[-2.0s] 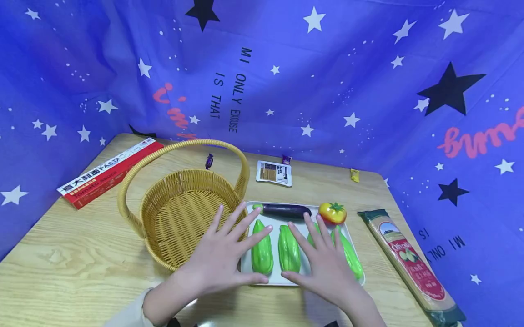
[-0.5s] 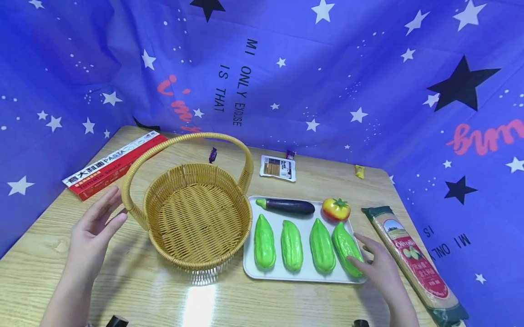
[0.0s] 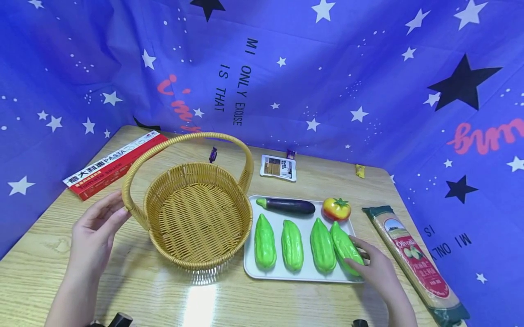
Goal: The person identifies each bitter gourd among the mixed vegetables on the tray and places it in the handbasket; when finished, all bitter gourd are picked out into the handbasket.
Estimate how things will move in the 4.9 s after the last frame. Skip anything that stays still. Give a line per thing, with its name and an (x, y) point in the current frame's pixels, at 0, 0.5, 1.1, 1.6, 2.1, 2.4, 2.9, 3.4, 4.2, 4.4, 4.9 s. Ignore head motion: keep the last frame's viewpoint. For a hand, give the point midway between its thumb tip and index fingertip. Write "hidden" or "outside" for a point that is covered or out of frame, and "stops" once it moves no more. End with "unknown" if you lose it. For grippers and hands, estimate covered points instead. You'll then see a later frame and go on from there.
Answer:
green bitter gourd: (346, 249) (348, 244) (331, 216) (302, 198) (269, 192) (247, 190) (215, 193) (194, 205) (208, 246) stops
right hand: (352, 245) (354, 241) (339, 214) (311, 198) (280, 191) (261, 190) (230, 193) (211, 202) (218, 237) (218, 239) (204, 221)

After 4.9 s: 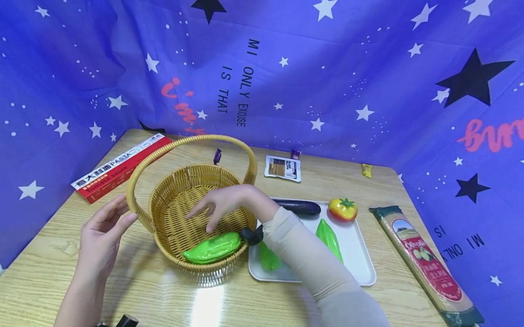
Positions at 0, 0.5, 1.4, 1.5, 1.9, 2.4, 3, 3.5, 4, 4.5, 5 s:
right hand: (208, 223) (209, 205) (244, 191) (250, 192) (275, 189) (311, 200) (339, 210) (347, 220) (349, 225) (350, 233) (339, 241)

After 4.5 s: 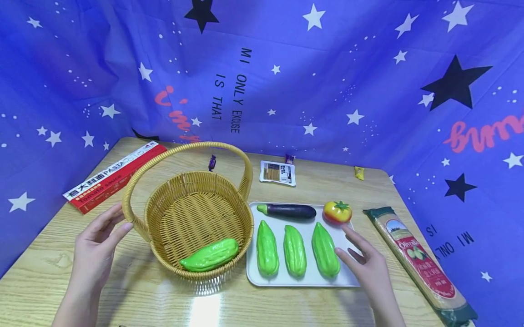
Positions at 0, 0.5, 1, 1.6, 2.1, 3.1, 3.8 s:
green bitter gourd: (325, 250) (325, 250) (326, 250) (327, 250) (332, 243) (327, 230) (313, 223)
right hand: (345, 235) (335, 243) (332, 250) (334, 251) (338, 245) (334, 233) (321, 227)

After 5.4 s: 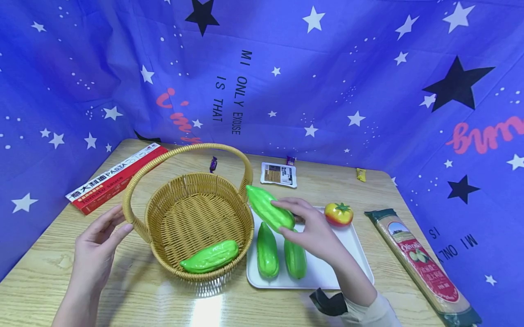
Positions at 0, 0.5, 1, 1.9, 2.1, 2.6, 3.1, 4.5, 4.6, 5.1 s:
green bitter gourd: (270, 209) (261, 207) (245, 202) (227, 204) (221, 206) (207, 209) (195, 213) (203, 234) stops
right hand: (283, 215) (275, 211) (260, 205) (245, 205) (240, 206) (228, 207) (215, 208) (219, 226) (219, 226) (207, 211)

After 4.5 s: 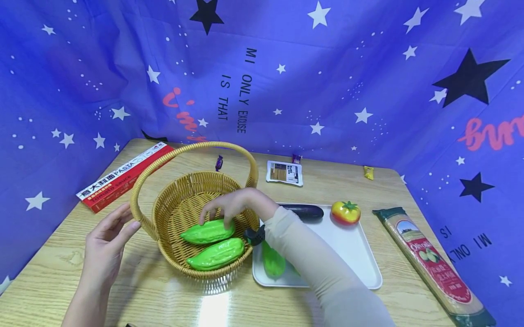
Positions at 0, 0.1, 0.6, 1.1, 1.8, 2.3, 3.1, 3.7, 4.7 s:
right hand: (224, 225) (225, 225) (213, 209) (215, 197) (243, 175) (277, 182) (320, 201) (333, 219) (313, 243)

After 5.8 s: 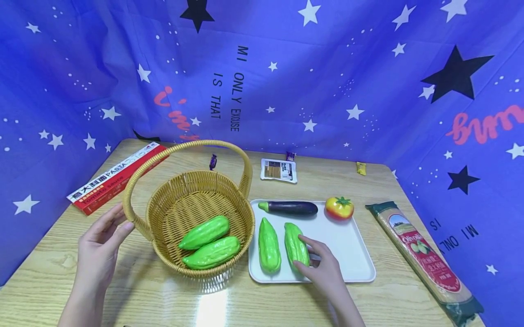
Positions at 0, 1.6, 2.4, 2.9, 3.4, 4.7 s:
green bitter gourd: (296, 248) (300, 235) (283, 214) (267, 208) (259, 203) (228, 192)
right hand: (304, 245) (309, 236) (295, 217) (282, 212) (274, 208) (246, 194)

